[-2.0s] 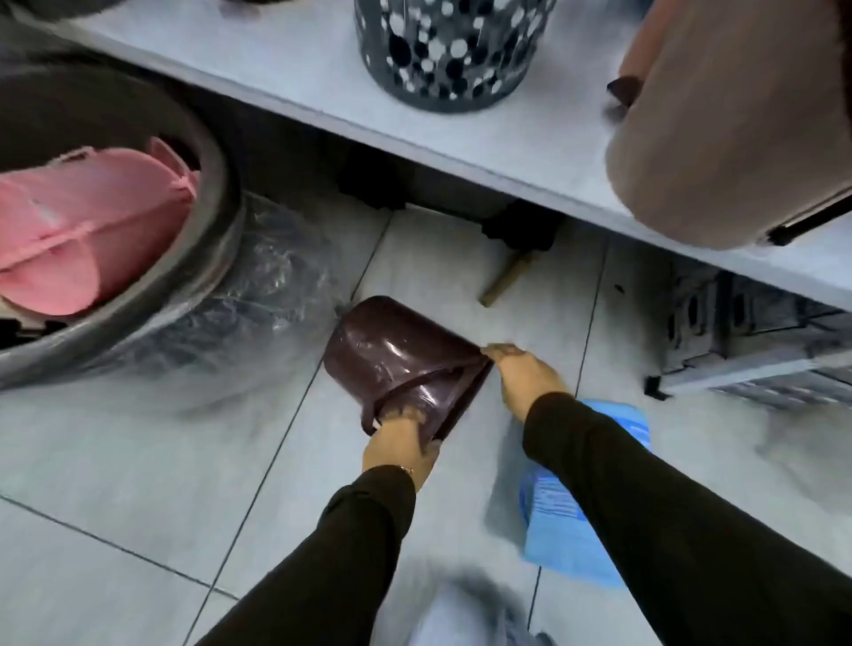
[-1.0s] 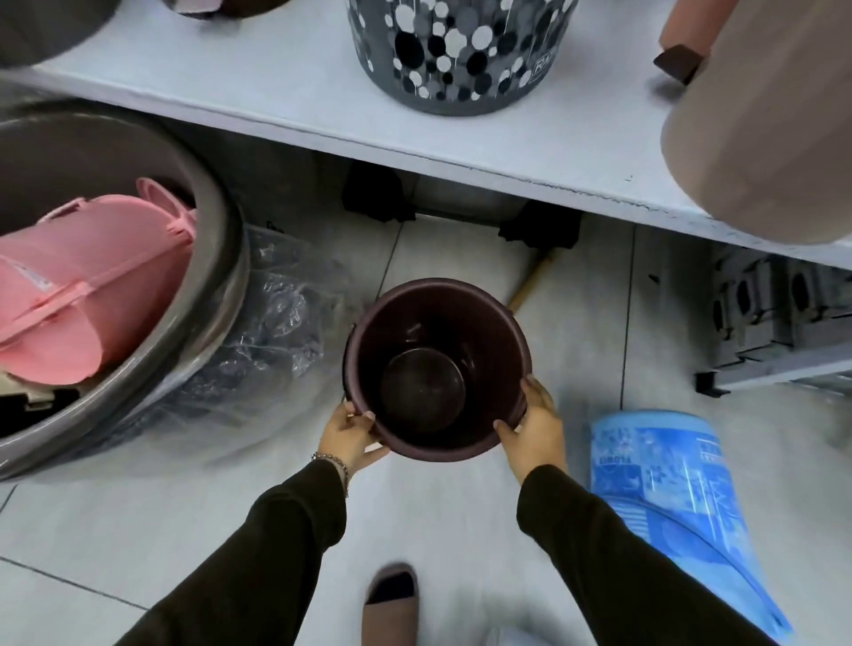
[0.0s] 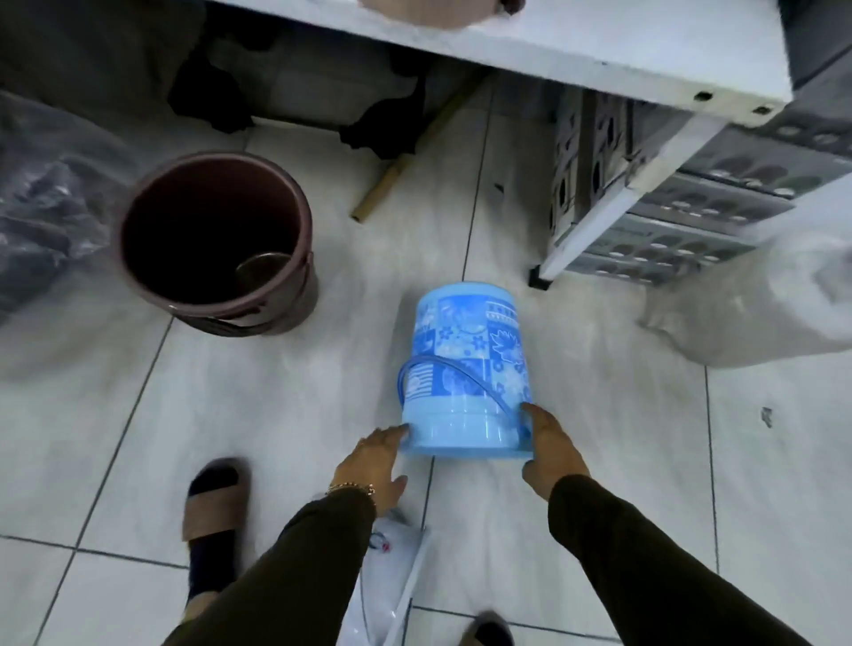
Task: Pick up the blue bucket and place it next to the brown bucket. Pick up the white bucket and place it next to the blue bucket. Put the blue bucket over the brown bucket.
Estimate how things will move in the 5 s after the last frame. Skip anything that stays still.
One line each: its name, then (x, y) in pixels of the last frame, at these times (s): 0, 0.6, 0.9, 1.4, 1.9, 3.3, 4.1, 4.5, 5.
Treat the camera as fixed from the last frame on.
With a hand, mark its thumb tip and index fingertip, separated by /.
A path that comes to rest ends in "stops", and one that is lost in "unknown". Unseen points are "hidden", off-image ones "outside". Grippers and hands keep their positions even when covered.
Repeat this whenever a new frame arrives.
blue bucket: (466, 373) (528, 365) (539, 320) (542, 318) (542, 318) (542, 318) (514, 301) (252, 190) (169, 199)
white bucket: (383, 583) (383, 583) (383, 583) (383, 583) (363, 549) (384, 520) stops
left hand: (406, 473)/(403, 421) (453, 345)/(448, 355) (473, 325)/(462, 328) (468, 386)/(456, 340) (376, 599)/(429, 594) (424, 444)/(402, 423) (425, 346)/(390, 324) (52, 287)/(23, 275) (31, 241)/(27, 239)
right hand: (527, 465)/(524, 407) (613, 352)/(623, 309) (607, 372)/(632, 335) (591, 419)/(609, 369) outside/(465, 606) (564, 428)/(586, 418) (584, 373)/(601, 340) (346, 260)/(374, 201) (216, 228)/(241, 208)

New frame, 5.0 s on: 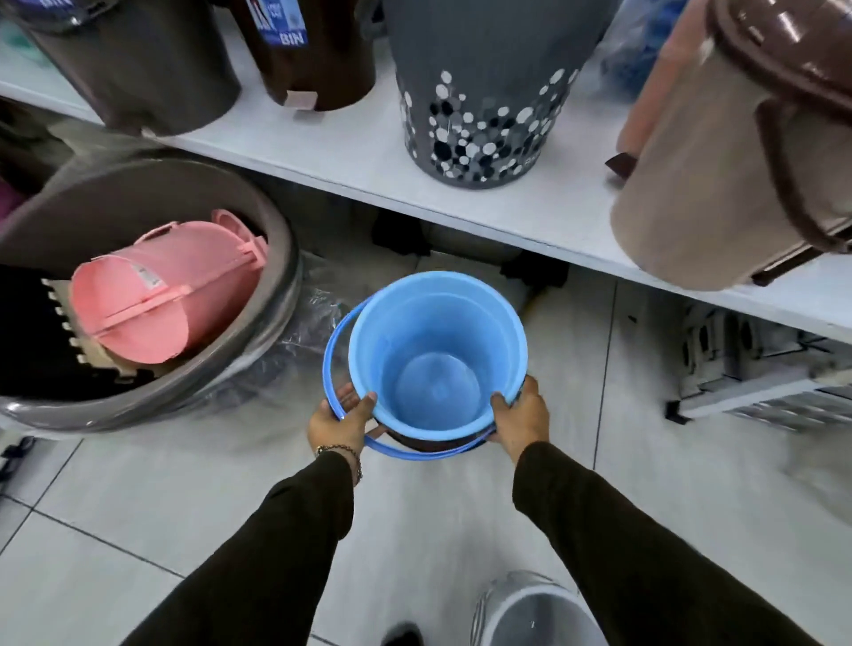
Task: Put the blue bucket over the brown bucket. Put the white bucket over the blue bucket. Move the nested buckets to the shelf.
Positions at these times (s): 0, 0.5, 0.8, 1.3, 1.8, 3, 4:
brown bucket: (429, 441) (429, 441) (429, 441) (429, 441) (429, 441) (429, 441) (434, 531)
blue bucket: (437, 357) (441, 390) (439, 392) (439, 392) (439, 392) (439, 392) (453, 407)
white bucket: (535, 615) (535, 615) (535, 615) (531, 629) (564, 526) (440, 393) (454, 408)
left hand: (375, 399)/(360, 391) (385, 435)/(343, 417) (411, 494)/(373, 462) outside outside/(498, 596) (400, 418)/(344, 422) (377, 454)/(358, 442)
right hand: (489, 396)/(503, 379) (493, 444)/(513, 428) (526, 510)/(554, 482) outside outside/(673, 620) (483, 422)/(518, 410) (518, 471)/(533, 448)

